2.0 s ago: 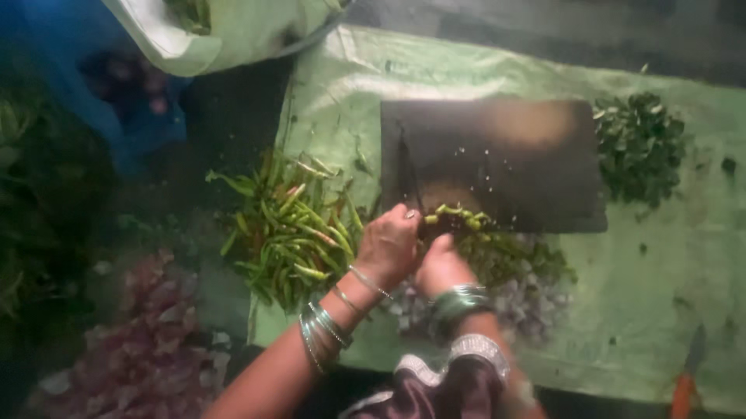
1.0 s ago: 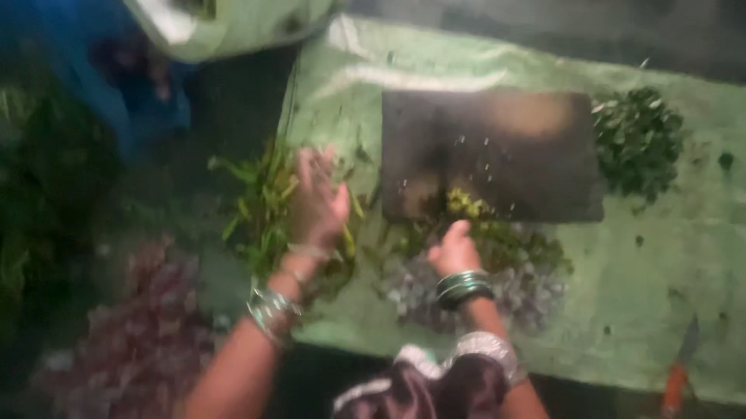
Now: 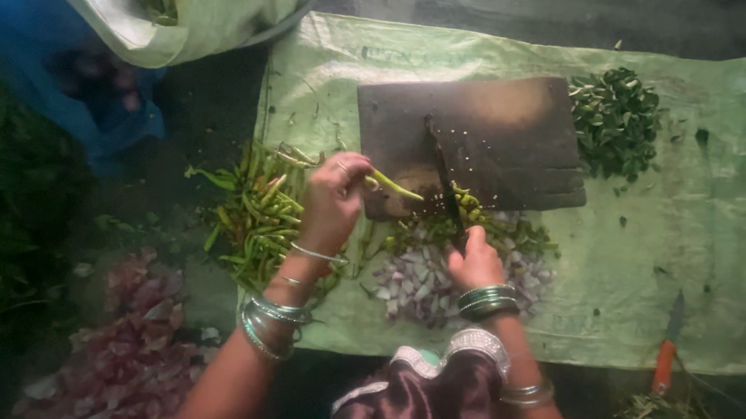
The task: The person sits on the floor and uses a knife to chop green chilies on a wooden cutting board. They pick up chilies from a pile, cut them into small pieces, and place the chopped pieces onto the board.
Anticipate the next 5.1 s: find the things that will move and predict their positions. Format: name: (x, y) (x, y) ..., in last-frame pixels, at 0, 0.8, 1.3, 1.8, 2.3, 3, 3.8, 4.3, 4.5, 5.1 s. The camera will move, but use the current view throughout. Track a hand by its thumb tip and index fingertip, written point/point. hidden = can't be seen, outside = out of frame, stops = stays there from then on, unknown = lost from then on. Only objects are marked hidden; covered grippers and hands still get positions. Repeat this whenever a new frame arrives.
large dark knife: (448, 189) (435, 190) (400, 145) (381, 144) (374, 125) (394, 167) (356, 173) (450, 207) (453, 198) (428, 178)
pale green chili: (390, 184) (388, 166) (361, 161) hidden hidden hidden hidden hidden hidden hidden
curved green chili: hidden hidden hidden hidden hidden hidden (171, 102) (408, 203) (411, 213) (415, 210)
left hand: (363, 175)/(371, 165) (356, 172)/(365, 158) (354, 182)/(352, 173) (292, 158)/(296, 154) (322, 180)/(324, 174) (361, 252)/(367, 216) (257, 135)/(229, 104) (385, 197)/(394, 193) (387, 203)/(393, 198) (398, 204)/(404, 200)
right hand: (451, 249)/(471, 232) (444, 253)/(463, 240) (363, 209)/(379, 185) (354, 221)/(368, 213) (345, 201)/(358, 177) (368, 215)/(376, 207) (342, 223)/(353, 213) (436, 264)/(462, 251) (450, 257)/(477, 247) (421, 243)/(451, 229)

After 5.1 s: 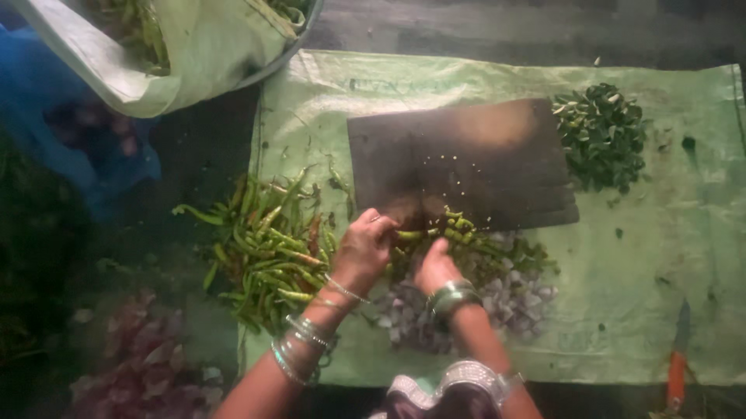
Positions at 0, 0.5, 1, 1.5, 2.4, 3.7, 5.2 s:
large dark knife: (421, 200) (413, 202) (405, 202) (401, 208) (404, 214) (421, 199) (393, 200)
left hand: (390, 230)/(396, 226) (388, 232)/(390, 235) (392, 244)/(395, 242) (392, 233)/(394, 232) (298, 170)/(289, 163) (391, 233)/(388, 229) (388, 238)/(388, 238)
right hand: (418, 265)/(447, 249) (421, 273)/(450, 255) (411, 267)/(433, 243) (415, 274)/(440, 244) (408, 273)/(429, 246) (424, 269)/(453, 246) (412, 270)/(432, 248)

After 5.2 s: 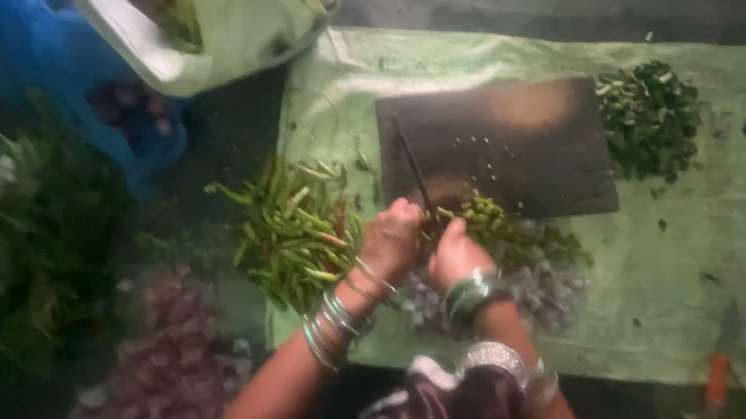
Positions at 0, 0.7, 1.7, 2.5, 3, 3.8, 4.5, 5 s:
large dark knife: (421, 186) (420, 181) (456, 191) (429, 194) (424, 181) (432, 198) (439, 183) (441, 184)
green chili: hidden hidden hidden hidden hidden (327, 168) (426, 217) (431, 216)
orange-red chili: hidden hidden hidden hidden hidden (327, 187) (356, 208) (358, 206)
left hand: (414, 224)/(415, 224) (364, 227)/(348, 224) (411, 217)/(419, 213) (417, 214)/(422, 213) (397, 218)/(398, 212) (341, 189)/(341, 183) (404, 217)/(408, 221) (415, 211)/(417, 215)
right hand: (437, 258)/(458, 237) (430, 258)/(451, 233) (458, 265)/(489, 248) (431, 266)/(456, 237) (435, 244)/(454, 230) (446, 275)/(465, 251) (444, 247)/(471, 225) (455, 259)/(479, 229)

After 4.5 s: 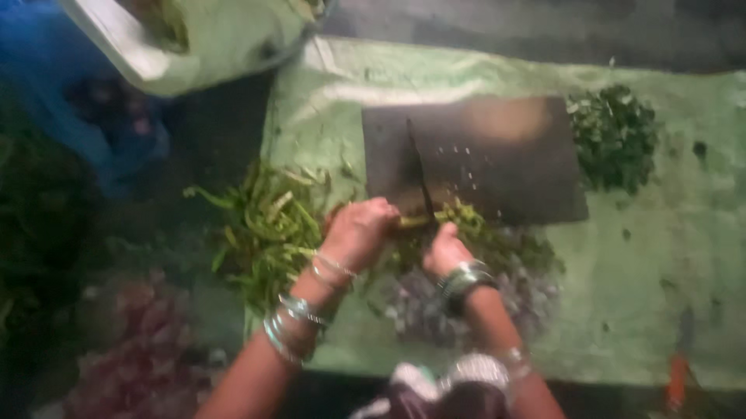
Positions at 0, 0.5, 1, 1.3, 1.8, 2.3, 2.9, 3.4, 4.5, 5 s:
large dark knife: (424, 189) (427, 189) (414, 189) (411, 195) (414, 194) (411, 192) (434, 195) (444, 195) (403, 190) (392, 184)
green chili: (413, 220) (417, 219) (423, 214) (423, 219) (423, 215) (427, 212) hidden hidden hidden hidden
orange-red chili: (344, 209) (343, 206) (361, 202) (366, 204) (371, 205) (377, 212) (414, 193) (425, 211) (419, 193) (429, 183)
left hand: (390, 220)/(394, 223) (401, 214)/(403, 218) (404, 228)/(406, 227) (402, 224)/(408, 222) (412, 228)/(408, 225) (415, 223)/(412, 224) (393, 198)/(389, 191) (391, 210)/(394, 210) (390, 208)/(391, 213) (395, 212)/(396, 214)
right hand: (429, 251)/(454, 230) (439, 262)/(463, 234) (418, 249)/(442, 225) (421, 265)/(443, 235) (423, 259)/(448, 237) (407, 248)/(432, 229) (437, 261)/(460, 244) (438, 259)/(469, 249) (417, 226)/(422, 208) (412, 254)/(430, 237)

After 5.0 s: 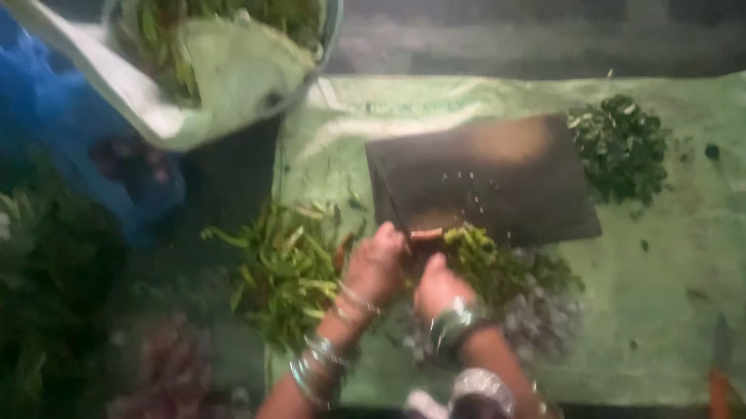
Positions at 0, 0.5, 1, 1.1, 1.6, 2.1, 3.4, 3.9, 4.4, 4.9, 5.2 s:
large dark knife: (397, 221) (416, 234) (412, 245) (415, 246) (452, 233) (432, 224) (411, 225) (402, 234) (410, 230) (413, 258) (428, 241)
orange-red chili: (424, 235) (468, 242) stops
green chili: hidden hidden hidden (318, 224) (405, 240) (421, 248) (419, 249) (420, 249) hidden hidden hidden
yellow-green chili: hidden hidden hidden hidden hidden hidden hidden hidden hidden (314, 211) (389, 222)
left hand: (401, 252)/(402, 254) (262, 244)/(258, 238) (331, 255)/(330, 254) (322, 253)/(329, 247) (388, 239)/(394, 231) (397, 259)/(403, 257) (404, 261)/(407, 259) (408, 260)/(407, 258) (303, 222)/(276, 203) (307, 215)/(315, 213) (360, 231)/(366, 223)
right hand: (424, 290)/(440, 271) (434, 297)/(447, 273) (427, 317)/(446, 288) (427, 316)/(448, 284) (455, 296)/(475, 283) (436, 288)/(462, 268) (429, 296)/(450, 270) (427, 282)/(448, 256) (422, 287)/(436, 266) (422, 321)/(440, 290) (443, 313)/(462, 282)

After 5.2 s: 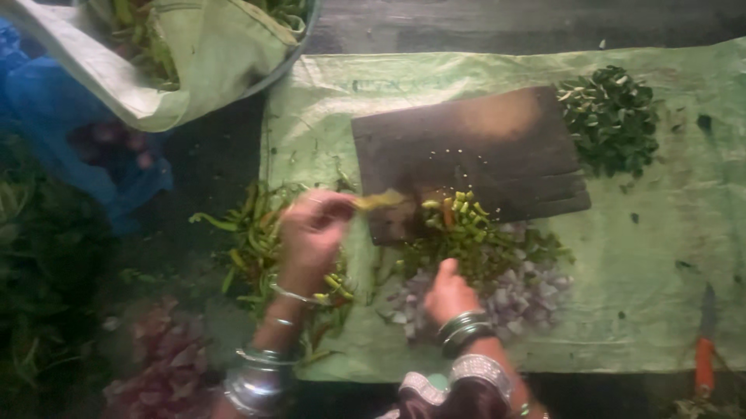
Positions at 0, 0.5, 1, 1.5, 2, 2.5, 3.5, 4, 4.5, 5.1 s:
large dark knife: (420, 221) (426, 199) (415, 202) (402, 201) (398, 203) (399, 209) (433, 206) (418, 214) (400, 206) (401, 211)
yellow-green chili: (375, 201) (410, 228) (405, 230) (416, 226) (399, 222) hidden hidden hidden hidden hidden
long green chili: hidden hidden hidden hidden hidden hidden (404, 234) (409, 242) (421, 227) (423, 228)
left hand: (346, 211)/(352, 203) (376, 233)/(387, 227) (389, 236)/(395, 232) (391, 234)/(397, 230) (387, 231)/(390, 228) (231, 212)/(181, 197) (373, 244)/(375, 241) (379, 243)/(383, 243) (388, 241)/(394, 239) (394, 235)/(396, 233)
right hand: (434, 292)/(454, 262) (438, 259)/(465, 236) (424, 264)/(443, 241) (420, 271)/(438, 231) (419, 268)/(438, 237) (421, 273)/(435, 248) (436, 274)/(465, 247) (431, 270)/(454, 246) (415, 264)/(432, 236) (418, 267)/(431, 242)

